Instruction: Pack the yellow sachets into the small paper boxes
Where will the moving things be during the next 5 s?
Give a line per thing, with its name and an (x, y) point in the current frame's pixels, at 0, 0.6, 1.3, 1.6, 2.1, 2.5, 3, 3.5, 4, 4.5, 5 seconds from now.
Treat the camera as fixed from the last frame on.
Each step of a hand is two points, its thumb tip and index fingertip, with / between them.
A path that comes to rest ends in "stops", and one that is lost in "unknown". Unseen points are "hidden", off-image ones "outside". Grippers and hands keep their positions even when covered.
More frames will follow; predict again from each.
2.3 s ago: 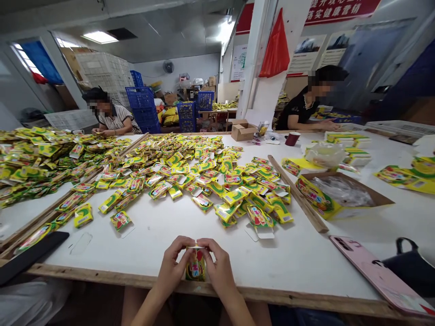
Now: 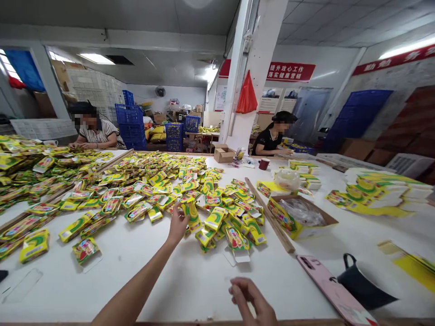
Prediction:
small yellow-green paper box: (190, 213) (174, 290) (176, 293) (176, 293) (177, 294) (177, 293) (174, 296) (177, 301) (177, 283) (173, 291) (173, 292)
left hand: (191, 214)/(183, 204) (172, 283)/(171, 258) (175, 285)/(174, 261) (175, 284)/(175, 260) (176, 284)/(175, 258) (175, 276)/(177, 254) (173, 274)/(176, 258) (171, 270)/(177, 265) (170, 265)/(174, 268) (173, 277)/(167, 261) (171, 275)/(172, 263)
right hand: (234, 285)/(231, 283) (180, 274)/(178, 257) (184, 278)/(183, 260) (184, 279)/(184, 262) (186, 269)/(184, 263) (185, 268)/(184, 261) (184, 271)/(180, 262) (182, 275)/(178, 265) (181, 287)/(175, 269) (184, 278)/(186, 263) (182, 270)/(181, 261)

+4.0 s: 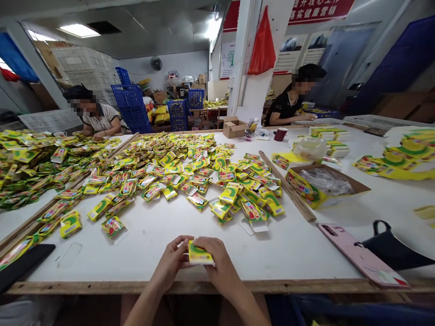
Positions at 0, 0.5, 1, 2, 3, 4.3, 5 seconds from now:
small yellow-green paper box: (199, 253) (196, 260) (197, 260) (226, 266) hidden hidden hidden
small yellow-green paper box: (230, 193) (230, 193) (230, 193) (230, 193) (231, 198) (186, 261) (189, 260)
left hand: (191, 238)/(194, 239) (194, 248)/(187, 235) (193, 246)/(192, 236) (191, 246)/(192, 237) (195, 246)/(196, 245) (183, 244)/(182, 244) (188, 240)/(189, 241)
right hand: (203, 256)/(196, 241) (205, 248)/(205, 235) (203, 242)/(200, 234) (234, 249)/(229, 250) (232, 206)/(234, 196) (194, 239)/(192, 244) (193, 239)/(192, 241)

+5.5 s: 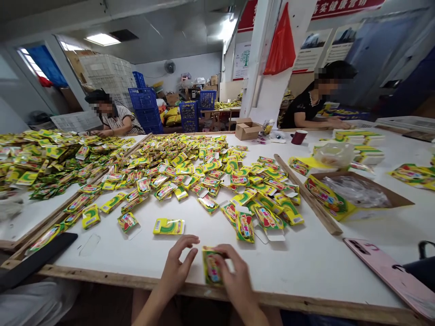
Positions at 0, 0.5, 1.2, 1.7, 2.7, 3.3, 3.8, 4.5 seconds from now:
small yellow-green paper box: (168, 226) (184, 227) (200, 264) (199, 264) hidden hidden hidden hidden
small yellow-green paper box: (245, 226) (245, 226) (245, 226) (245, 226) (245, 226) (204, 250) (203, 264) (203, 262)
left hand: (192, 244)/(192, 232) (184, 227)/(186, 227) (197, 247)/(199, 244) (199, 244)/(201, 243) (199, 249)/(203, 248) (197, 249)/(193, 233) (199, 250)/(202, 244) (199, 241)/(201, 243)
right hand: (223, 254)/(219, 253) (268, 276)/(266, 271) (208, 243)/(204, 241) (203, 243)/(201, 244) unknown

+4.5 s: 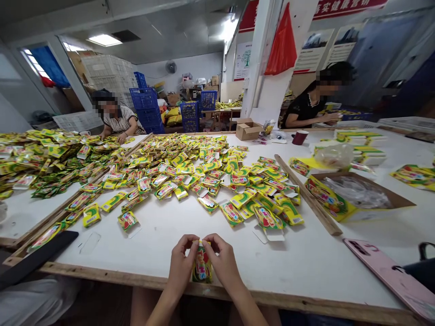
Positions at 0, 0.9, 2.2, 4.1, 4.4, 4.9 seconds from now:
small yellow-green paper box: (267, 218) (267, 218) (208, 259) hidden (229, 269) (329, 321)
left hand: (199, 242)/(200, 243) (202, 250)/(202, 243) (203, 253)/(200, 235) (214, 255)/(214, 243) (227, 264)/(223, 240) (228, 265)/(224, 240)
right hand: (203, 241)/(203, 246) (254, 237)/(251, 235) (219, 247)/(221, 238) unknown

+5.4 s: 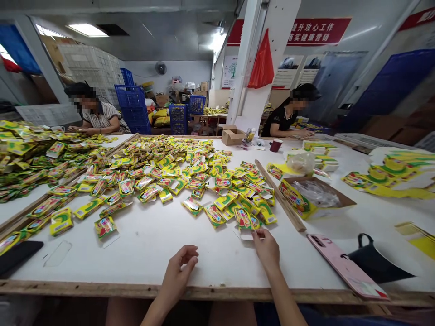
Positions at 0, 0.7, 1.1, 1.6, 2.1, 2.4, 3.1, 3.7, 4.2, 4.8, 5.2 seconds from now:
small yellow-green paper box: (243, 219) (201, 262) (194, 265) (193, 267) (194, 264) (195, 265) hidden hidden hidden hidden hidden
small yellow-green paper box: (214, 215) (214, 215) (214, 215) (214, 215) (214, 215) (214, 215) (214, 215) (190, 253) (192, 264) stops
left hand: (196, 256)/(198, 250) (199, 250)/(197, 239) (191, 251)/(192, 250) (191, 251)/(192, 250) (191, 246)/(192, 247) (192, 254)/(193, 249) (191, 253)/(193, 251) (188, 249)/(183, 233) (190, 250)/(193, 246) (191, 249)/(192, 246) (191, 246)/(192, 248)
right hand: (253, 230)/(255, 232) (218, 245)/(217, 241) (201, 249)/(197, 251) (198, 250)/(195, 250) (198, 245)/(196, 248) (197, 250)/(193, 250) (227, 234)/(229, 229) (192, 264)/(198, 242) (198, 246)/(196, 248) (199, 247)/(196, 246) (198, 243)/(197, 247)

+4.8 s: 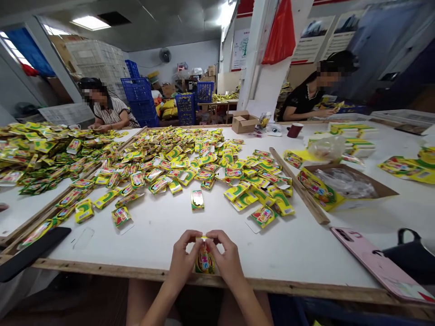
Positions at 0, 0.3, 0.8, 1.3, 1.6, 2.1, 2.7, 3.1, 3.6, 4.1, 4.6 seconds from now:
small yellow-green paper box: (205, 256) (205, 255) (259, 272) hidden hidden hidden hidden hidden hidden hidden hidden
small yellow-green paper box: (197, 200) (197, 200) (197, 200) (200, 202) (215, 224) (213, 254) (214, 251) (215, 250) (215, 250) hidden hidden
left hand: (201, 240)/(202, 237) (201, 237)/(203, 239) (204, 225)/(202, 219) (201, 207)/(193, 197) (209, 239)/(201, 223) (209, 242)/(210, 238) (207, 238)/(206, 235) (210, 238)/(211, 238) (210, 241)/(211, 241) (210, 243)/(211, 241) (211, 247)/(211, 235)
right hand: (209, 238)/(206, 237) (209, 235)/(207, 238) (263, 258)/(258, 254) (285, 276)/(282, 273) (227, 232)/(230, 223) (216, 242)/(214, 236) (218, 235)/(217, 231) (217, 239)/(214, 239) (215, 239)/(211, 241) (317, 270)/(310, 263) (247, 235)/(250, 220)

